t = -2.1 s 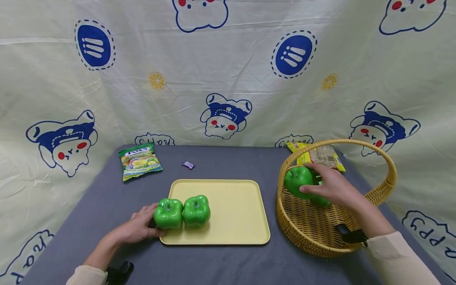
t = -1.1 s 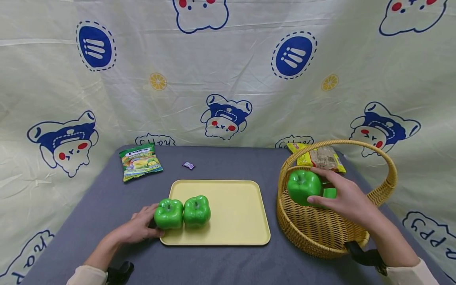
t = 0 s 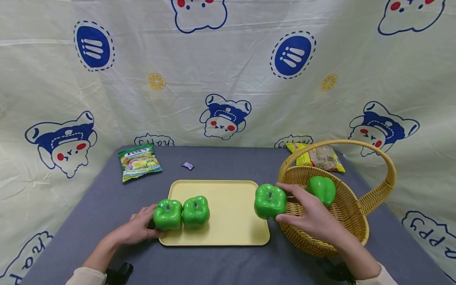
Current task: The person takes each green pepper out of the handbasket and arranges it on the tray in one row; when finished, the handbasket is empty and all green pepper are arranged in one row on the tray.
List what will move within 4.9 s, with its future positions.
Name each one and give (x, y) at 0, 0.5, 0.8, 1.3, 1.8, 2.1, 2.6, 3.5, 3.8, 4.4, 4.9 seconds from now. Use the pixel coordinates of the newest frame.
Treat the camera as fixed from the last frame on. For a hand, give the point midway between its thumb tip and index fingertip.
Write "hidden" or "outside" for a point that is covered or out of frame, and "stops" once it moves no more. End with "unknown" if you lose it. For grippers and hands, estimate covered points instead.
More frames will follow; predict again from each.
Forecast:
green bell pepper: (270, 202) (253, 206) (242, 209) (230, 210) (225, 210) stops
right hand: (283, 200) (266, 203) (256, 206) (244, 207) (239, 206) (237, 206) (237, 206) (247, 200) (256, 196) (285, 187) (300, 179)

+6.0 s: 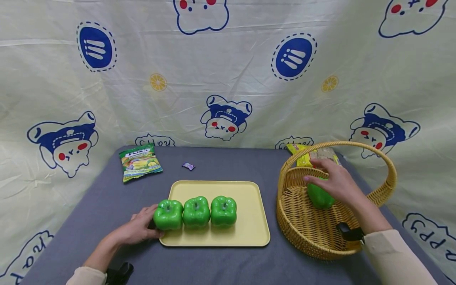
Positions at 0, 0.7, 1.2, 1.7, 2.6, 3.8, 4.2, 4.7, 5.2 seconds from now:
green bell pepper: (321, 193) (321, 193) (321, 193) (321, 193) (311, 198) (310, 198) (310, 198) (311, 194) (314, 186)
right hand: (313, 168) (317, 172) (320, 174) (321, 177) (309, 183) (308, 189) (308, 189) (310, 184) (315, 178)

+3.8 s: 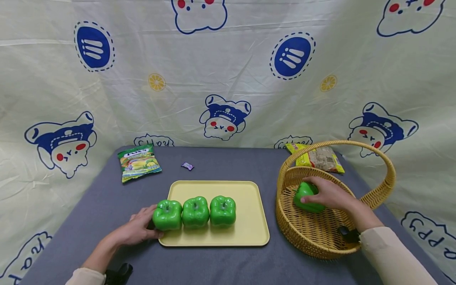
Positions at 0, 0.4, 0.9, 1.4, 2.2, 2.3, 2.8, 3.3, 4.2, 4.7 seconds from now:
green bell pepper: (309, 197) (309, 197) (310, 193) (312, 185) (308, 185) (307, 186) (300, 194) (290, 202) (262, 210) (254, 212)
right hand: (307, 188) (307, 189) (309, 183) (314, 177) (315, 177) (314, 178) (310, 188) (301, 197) (274, 206) (267, 208)

